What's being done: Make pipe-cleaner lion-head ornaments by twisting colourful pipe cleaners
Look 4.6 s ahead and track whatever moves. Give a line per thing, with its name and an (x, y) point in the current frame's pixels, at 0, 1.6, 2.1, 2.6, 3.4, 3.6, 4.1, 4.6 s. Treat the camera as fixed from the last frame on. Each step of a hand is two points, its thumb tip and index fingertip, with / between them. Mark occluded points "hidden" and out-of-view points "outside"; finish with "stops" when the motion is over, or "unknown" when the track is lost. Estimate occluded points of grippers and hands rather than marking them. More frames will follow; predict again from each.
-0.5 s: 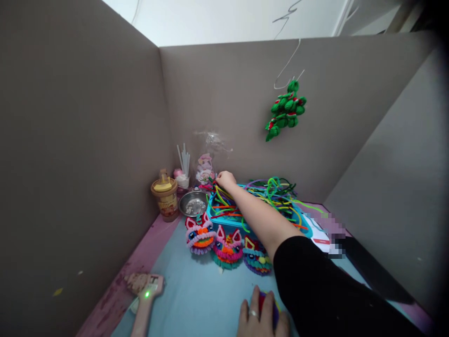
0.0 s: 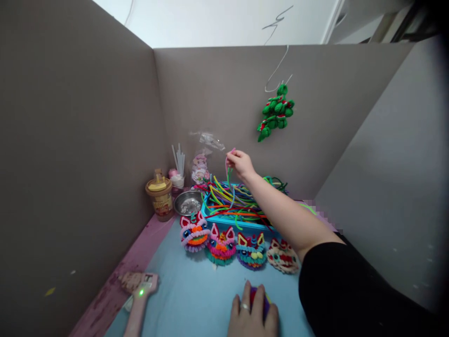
short pink pipe cleaner: (227, 163) (241, 207) hidden hidden hidden hidden hidden hidden
bunch of colourful pipe cleaners: (242, 199) (243, 204) (238, 205) (244, 187) (241, 196) stops
right hand: (226, 154)/(228, 158) (249, 210)/(234, 208) (242, 207)/(238, 200) (247, 182)/(243, 178) (252, 192)/(248, 187) (253, 222)/(243, 219) (249, 209)/(242, 207) (235, 196)/(233, 198)

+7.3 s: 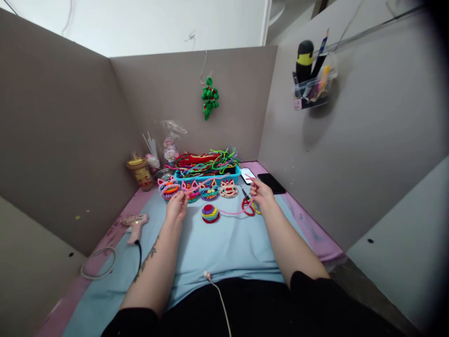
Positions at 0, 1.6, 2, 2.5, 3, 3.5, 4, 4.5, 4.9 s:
rainbow coiled pipe-cleaner dome: (210, 213) (206, 197) (212, 200) (218, 199) (213, 199) (211, 197) (212, 203) (208, 198) (209, 199)
long pink pipe cleaner: (237, 213) (250, 228) (241, 230) (248, 230) (245, 232) (239, 232) (235, 235) (240, 233) (241, 232)
left hand: (183, 192)/(182, 192) (204, 196)/(201, 189) (208, 199)/(206, 190) (213, 206)/(212, 189) (208, 198)/(211, 191) stops
right hand: (253, 176)/(254, 180) (222, 201)/(218, 201) (220, 197)/(218, 197) (225, 192)/(223, 191) (216, 199)/(217, 200) (223, 193)/(224, 194) (222, 195)/(221, 196) (220, 197)/(216, 197) (221, 199)/(220, 200)

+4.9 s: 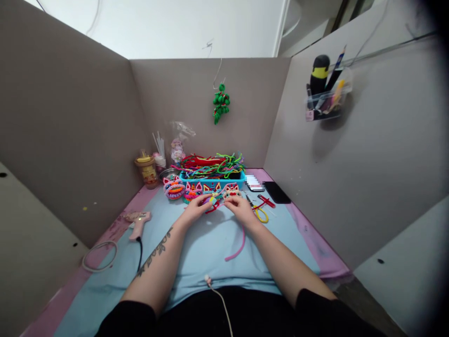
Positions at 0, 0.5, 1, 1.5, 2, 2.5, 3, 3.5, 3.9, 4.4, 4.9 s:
long pink pipe cleaner: (243, 238) (239, 243) (233, 239) (228, 241) (227, 243) (226, 244) (227, 247) (226, 246) stops
left hand: (212, 203)/(213, 195) (216, 207)/(218, 198) (216, 209)/(218, 198) (216, 210)/(220, 202) (216, 208)/(220, 202) (219, 210)/(219, 200) (219, 215)/(219, 197) (219, 216)/(218, 199) (219, 216)/(218, 200) (220, 215)/(218, 200) (215, 207)/(215, 196)
right hand: (225, 203)/(224, 204) (220, 206)/(222, 211) (220, 204)/(221, 207) (220, 205)/(221, 211) (218, 208)/(218, 209) (218, 209)/(217, 210) (216, 210)/(217, 212) (218, 210)/(218, 212) (219, 209)/(219, 211) (221, 208)/(220, 211) (218, 207)/(218, 207)

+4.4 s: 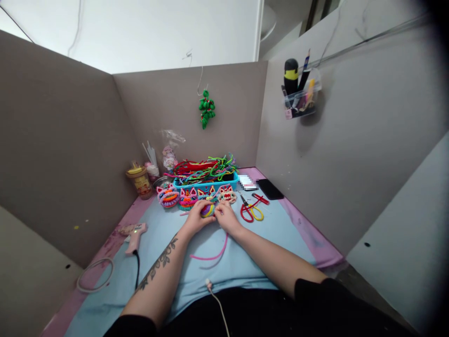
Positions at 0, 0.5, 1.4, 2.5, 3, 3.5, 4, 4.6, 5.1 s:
rainbow coiled pipe-cleaner dome: (208, 210) (205, 209) (208, 206) (207, 200) stops
long pink pipe cleaner: (224, 248) (224, 245) (222, 245) (219, 241) (220, 244) (221, 243) (219, 243) (235, 238) (235, 237)
left hand: (216, 218)/(213, 204) (210, 211)/(209, 200) (212, 213)/(212, 200) (215, 207)/(214, 205) (215, 208)/(214, 206) (215, 208)/(214, 209) (209, 204)/(208, 209) (206, 202)/(206, 205) (205, 201)/(205, 204)

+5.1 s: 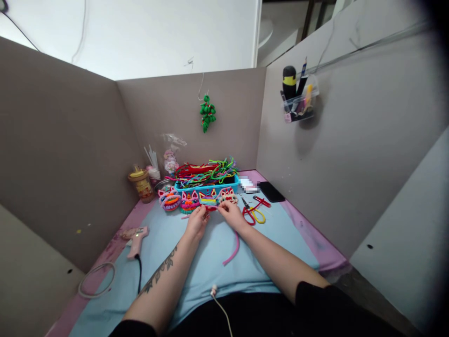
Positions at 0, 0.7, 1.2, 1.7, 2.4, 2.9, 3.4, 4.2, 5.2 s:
rainbow coiled pipe-cleaner dome: (208, 203) (196, 200) (196, 200) (198, 201) (207, 202) (209, 202) (205, 202) (209, 203) (211, 203)
long pink pipe cleaner: (237, 241) (226, 213) (214, 206) (215, 206) (220, 201) stops
left hand: (206, 204)/(206, 207) (191, 201)/(192, 202) (193, 201)/(194, 203) (195, 203)/(197, 203) (201, 205)/(204, 204) (204, 207)/(207, 205) (203, 206)/(204, 205) (205, 206)/(209, 205) (206, 207)/(209, 205)
right hand: (219, 208)/(219, 210) (231, 217)/(231, 219) (224, 201)/(226, 202) (224, 201)/(226, 202) (226, 198)/(227, 200) (219, 204)/(221, 205) (222, 204)/(223, 204) (218, 205)/(220, 207) (219, 205)/(220, 206)

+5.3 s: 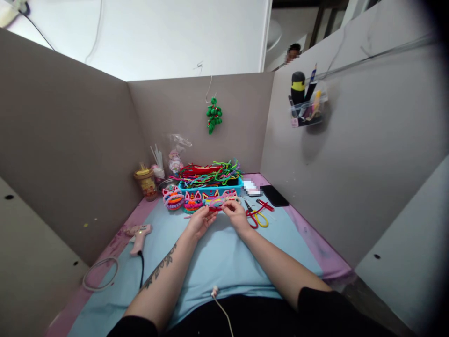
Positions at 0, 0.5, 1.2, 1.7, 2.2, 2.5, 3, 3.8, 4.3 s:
long pink pipe cleaner: (222, 203) (225, 208) (233, 211) (233, 208) (232, 206) (231, 205) (230, 206) stops

